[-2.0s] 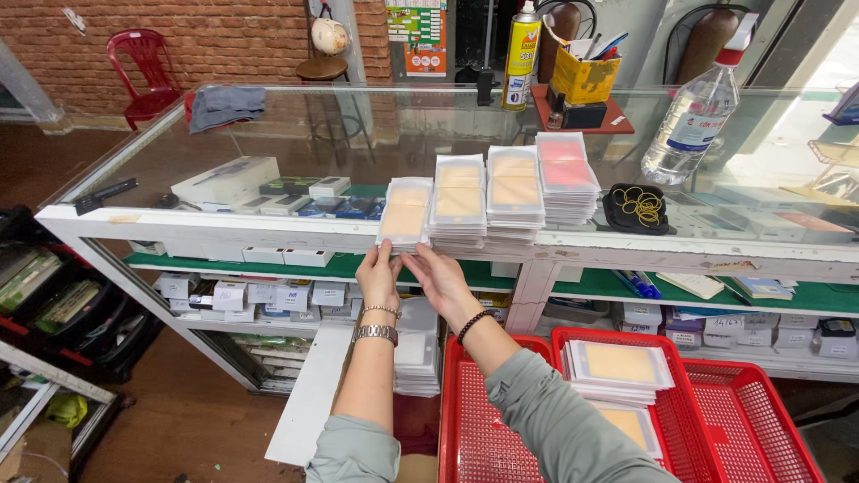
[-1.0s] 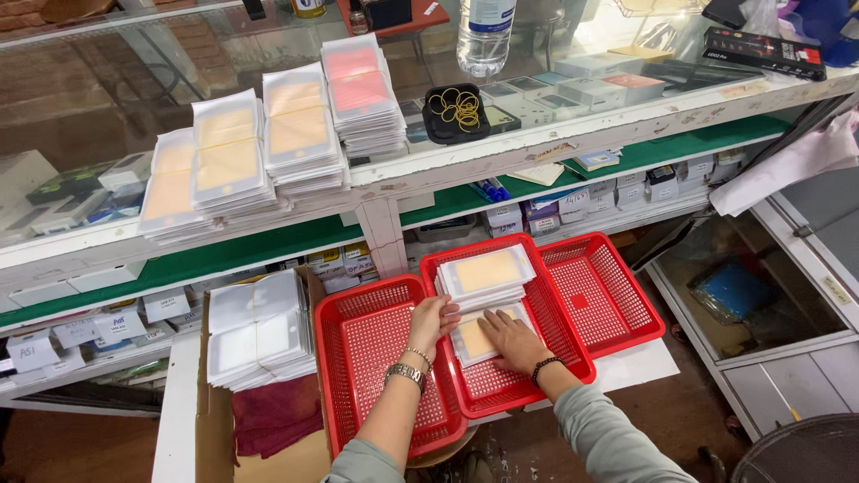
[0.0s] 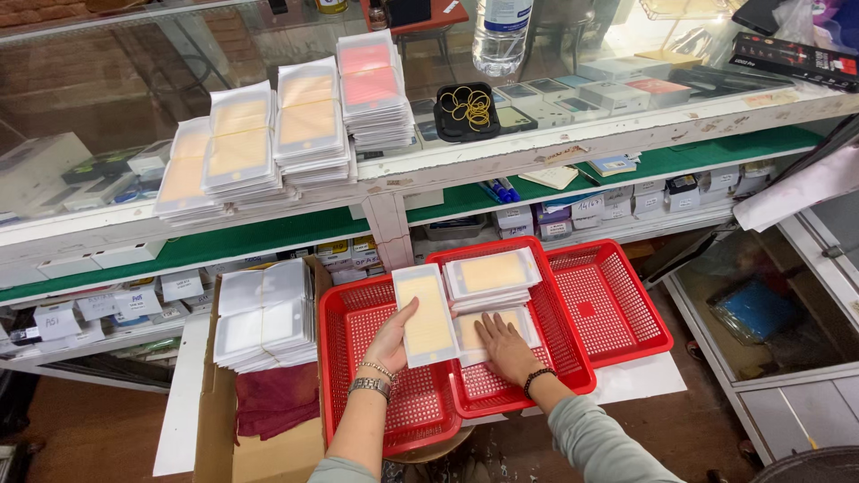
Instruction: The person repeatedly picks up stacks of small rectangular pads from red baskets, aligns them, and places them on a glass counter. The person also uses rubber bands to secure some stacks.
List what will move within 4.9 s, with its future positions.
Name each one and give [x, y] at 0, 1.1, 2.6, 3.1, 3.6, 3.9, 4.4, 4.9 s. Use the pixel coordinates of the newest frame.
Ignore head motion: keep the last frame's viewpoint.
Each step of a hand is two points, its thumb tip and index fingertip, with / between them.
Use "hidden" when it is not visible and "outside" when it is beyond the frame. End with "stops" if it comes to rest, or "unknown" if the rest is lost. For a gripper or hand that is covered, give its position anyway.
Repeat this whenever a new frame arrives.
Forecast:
stack of peach pads in white sleeves: [424, 315] [415, 324] [429, 335] [404, 324] [430, 331] [412, 329] [407, 330] [426, 325]
left hand: [414, 300]/[435, 299] [405, 309]/[427, 309] [389, 295]/[433, 307] [401, 306]/[422, 302] [395, 296]/[428, 301] [397, 312]/[427, 309] [400, 309]/[427, 309] [412, 308]/[431, 307]
right hand: [486, 360]/[475, 316] [497, 348]/[483, 336] [462, 344]/[426, 327] [489, 368]/[479, 331] [460, 337]/[432, 314] [487, 348]/[472, 320] [495, 342]/[489, 328] [474, 326]/[459, 298]

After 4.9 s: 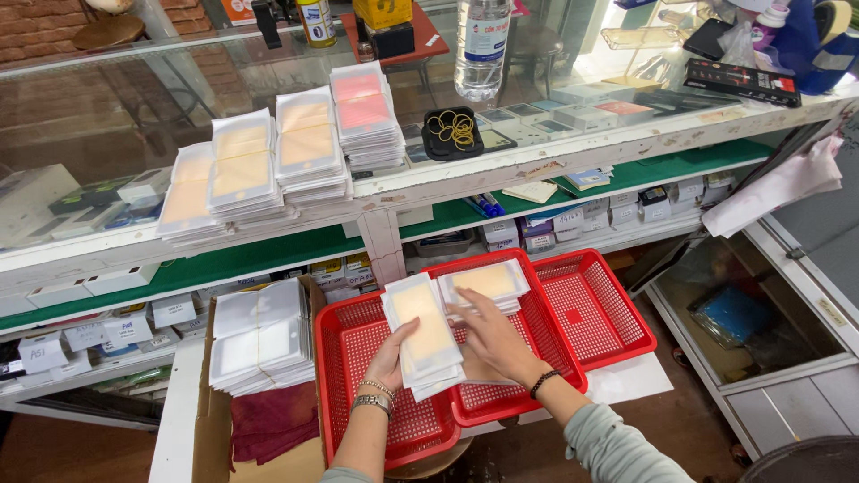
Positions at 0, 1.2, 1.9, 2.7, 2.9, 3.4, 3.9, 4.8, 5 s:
stack of peach pads in white sleeves: [423, 333] [414, 341] [403, 317] [407, 300] [410, 304] [420, 311] [421, 318] [414, 315] [419, 306]
left hand: [409, 316]/[427, 316] [387, 308]/[418, 306] [393, 296]/[415, 293] [391, 282]/[419, 281] [401, 283]/[427, 284] [411, 300]/[428, 302] [389, 288]/[416, 289] [376, 289]/[405, 287] [409, 299]/[423, 300]
right hand: [469, 330]/[454, 304] [447, 346]/[420, 339] [482, 295]/[468, 277] [495, 302]/[482, 280] [492, 277]/[479, 256] [480, 304]/[473, 265] [470, 282]/[449, 263] [454, 292]/[430, 279] [457, 279]/[454, 255]

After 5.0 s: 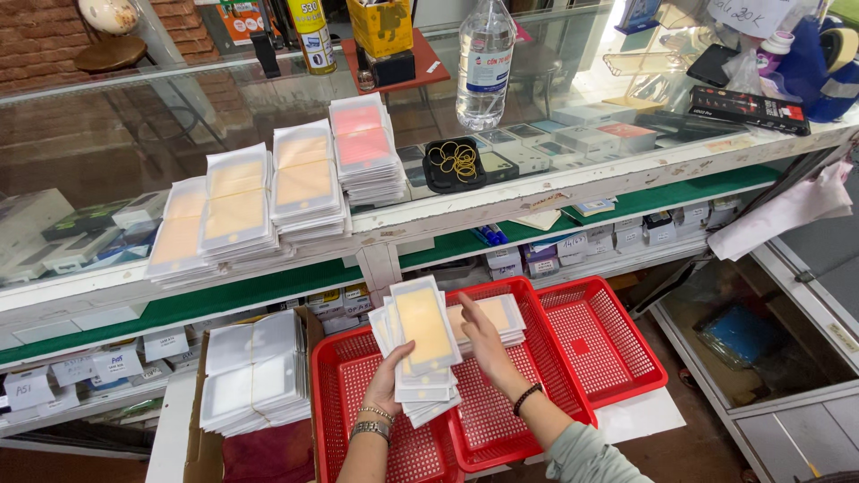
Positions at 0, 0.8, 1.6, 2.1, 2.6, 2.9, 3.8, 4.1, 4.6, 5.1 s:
stack of peach pads in white sleeves: [420, 346] [434, 361] [404, 357] [412, 357] [410, 363] [451, 359] [503, 368] [504, 369] [504, 368] [509, 374]
left hand: [410, 341]/[424, 339] [420, 342]/[454, 347] [389, 332]/[417, 332] [399, 346]/[418, 344] [385, 340]/[419, 340] [444, 345]/[458, 342] [501, 379]/[490, 339] [502, 381]/[493, 347] [495, 379]/[481, 347] [501, 379]/[487, 353]
right hand: [460, 320]/[456, 294] [429, 298]/[423, 279] [488, 331]/[473, 318] [472, 333]/[457, 301] [492, 316]/[471, 299] [485, 353]/[474, 320] [536, 350]/[534, 332] [523, 347]/[532, 330] [551, 354]/[549, 338] [521, 382]/[523, 354]

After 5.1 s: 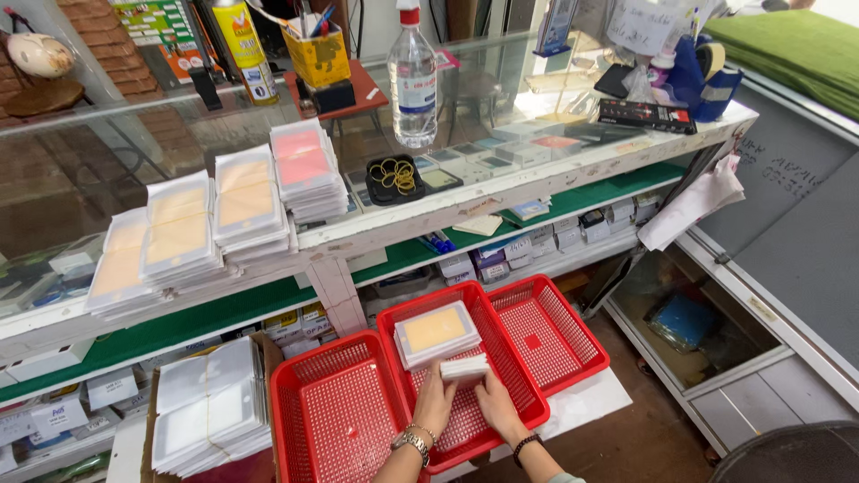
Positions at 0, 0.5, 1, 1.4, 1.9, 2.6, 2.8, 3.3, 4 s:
stack of peach pads in white sleeves: [463, 370] [420, 337] [385, 318] [387, 307] [386, 332] [392, 385] [397, 395] [357, 375] [148, 372]
yellow rubber band: hidden hidden [400, 176] [391, 169] [404, 308] [398, 352] [383, 391] [352, 376] [134, 375]
left hand: [456, 376]/[442, 353] [413, 324]/[416, 321] [371, 304]/[384, 306] [373, 290]/[389, 293] [370, 323]/[388, 319] [398, 391]/[390, 363] [409, 394]/[405, 368] [334, 370]/[330, 361] [87, 444]/[79, 431]
right hand: [474, 376]/[475, 350] [425, 333]/[432, 323] [402, 191]/[402, 186] [387, 173]/[394, 172] [397, 310]/[394, 320] [430, 285]/[408, 310] [364, 379]/[372, 383] [366, 374]/[364, 376] [131, 420]/[145, 394]

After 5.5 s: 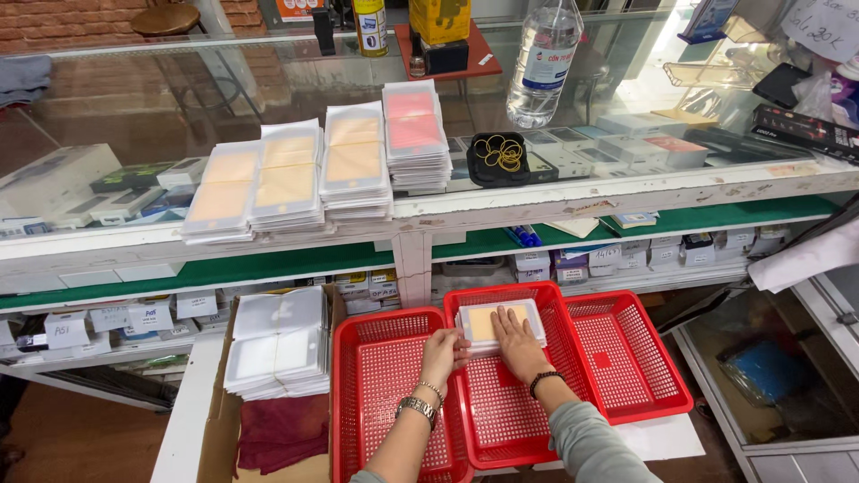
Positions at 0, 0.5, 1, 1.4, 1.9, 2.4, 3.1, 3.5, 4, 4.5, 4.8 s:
stack of yellow pads in white sleeves: [498, 325] [479, 333] [440, 352] [458, 354] [437, 347] [451, 344] [427, 343] [444, 340] [432, 331] [446, 333] [441, 346]
left hand: [457, 326]/[466, 325] [443, 323]/[483, 336] [439, 341]/[447, 336] [426, 331]/[460, 339] [434, 336]/[440, 335] [428, 325]/[444, 329] [420, 326]/[429, 327] [427, 317]/[445, 326] [427, 325]/[429, 318] [428, 309]/[442, 317] [428, 315]/[442, 321]
right hand: [502, 338]/[492, 305] [513, 350]/[496, 328] [516, 345]/[502, 319] [499, 353]/[484, 330] [505, 322]/[503, 331] [497, 330]/[493, 324] [525, 336]/[525, 336] [498, 321]/[501, 320] [516, 332]/[527, 334] [507, 313]/[521, 317] [504, 320]/[523, 341]

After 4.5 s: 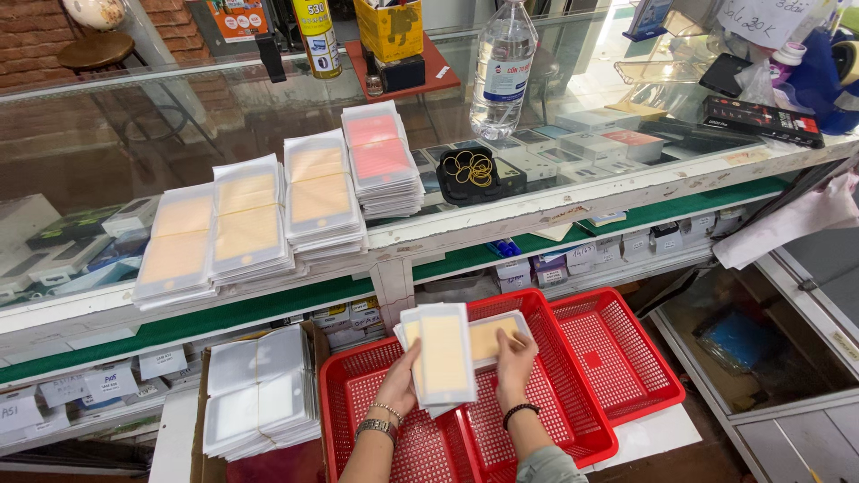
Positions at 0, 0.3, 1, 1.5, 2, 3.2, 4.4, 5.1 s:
stack of yellow pads in white sleeves: [438, 356] [433, 368] [435, 371] [414, 370] [420, 372] [454, 358] [463, 364] [446, 370]
left hand: [417, 337]/[433, 342] [418, 343]/[432, 346] [396, 347]/[417, 346] [401, 352]/[410, 351] [408, 353]/[418, 355] [450, 342]/[450, 340] [435, 336]/[446, 342] [427, 345]/[437, 346]
right hand: [497, 329]/[512, 330] [495, 335]/[516, 354] [475, 353]/[474, 347] [494, 336]/[492, 348] [532, 354]/[525, 356] [515, 330]/[522, 334] [479, 335]/[480, 336] [515, 304]/[516, 290]

